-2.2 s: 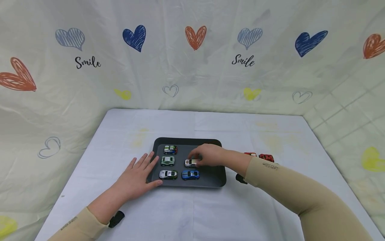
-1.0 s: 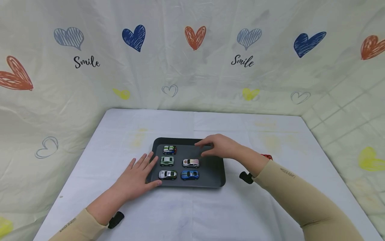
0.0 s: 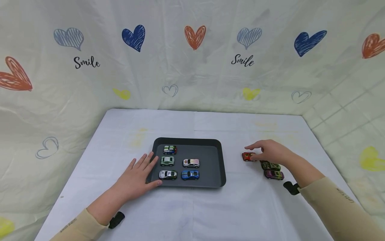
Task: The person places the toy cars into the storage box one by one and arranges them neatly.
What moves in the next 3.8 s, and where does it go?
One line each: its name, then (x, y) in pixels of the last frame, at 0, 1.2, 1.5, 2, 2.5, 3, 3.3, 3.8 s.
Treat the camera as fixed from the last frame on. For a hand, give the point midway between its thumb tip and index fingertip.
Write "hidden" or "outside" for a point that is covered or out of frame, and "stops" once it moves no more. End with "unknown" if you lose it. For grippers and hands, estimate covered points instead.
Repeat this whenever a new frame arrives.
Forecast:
orange-red toy car with white roof: (249, 157) (249, 156) (247, 154) (235, 149) (210, 145) (197, 146) (193, 150) (192, 151)
right hand: (253, 155) (253, 157) (250, 154) (239, 150) (214, 147) (200, 147) (196, 150) (194, 151)

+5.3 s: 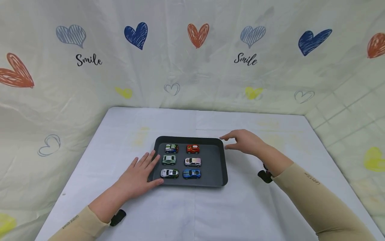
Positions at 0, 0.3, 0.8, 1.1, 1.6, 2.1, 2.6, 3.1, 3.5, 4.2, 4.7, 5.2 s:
dark red toy car: (267, 158) (267, 158) (267, 158) (267, 158) (266, 157) (265, 153) (258, 147) (237, 142) (220, 142) (212, 149) stops
right hand: (229, 144) (250, 150) (272, 155) (273, 156) (271, 158) (270, 155) (263, 148) (242, 144) (225, 143) (216, 150) stops

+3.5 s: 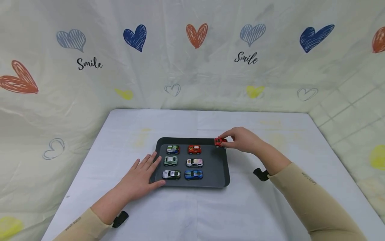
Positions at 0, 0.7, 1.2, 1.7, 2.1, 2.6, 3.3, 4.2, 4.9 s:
dark red toy car: (221, 142) (214, 150) stops
green camouflage toy car: (276, 165) (276, 165) (276, 165) (276, 165) (276, 165) (276, 165) (276, 165) (275, 165) (270, 158)
right hand: (226, 143) (218, 151) (217, 151) (216, 150) (218, 148) (234, 145) (268, 158) (281, 167) (273, 161)

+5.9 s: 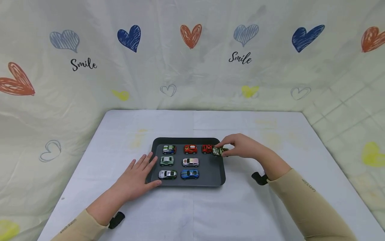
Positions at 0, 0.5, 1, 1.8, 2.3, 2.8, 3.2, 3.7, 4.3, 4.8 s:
green camouflage toy car: (220, 151) (212, 156) (210, 161) stops
purple and green toy car: (274, 172) (274, 172) (274, 172) (274, 172) (274, 172) (274, 172) (274, 172) (274, 172) (271, 169) (255, 163)
right hand: (224, 152) (215, 158) (213, 163) (213, 159) (227, 156) (258, 166) (273, 172) (276, 174) (274, 171) (258, 165)

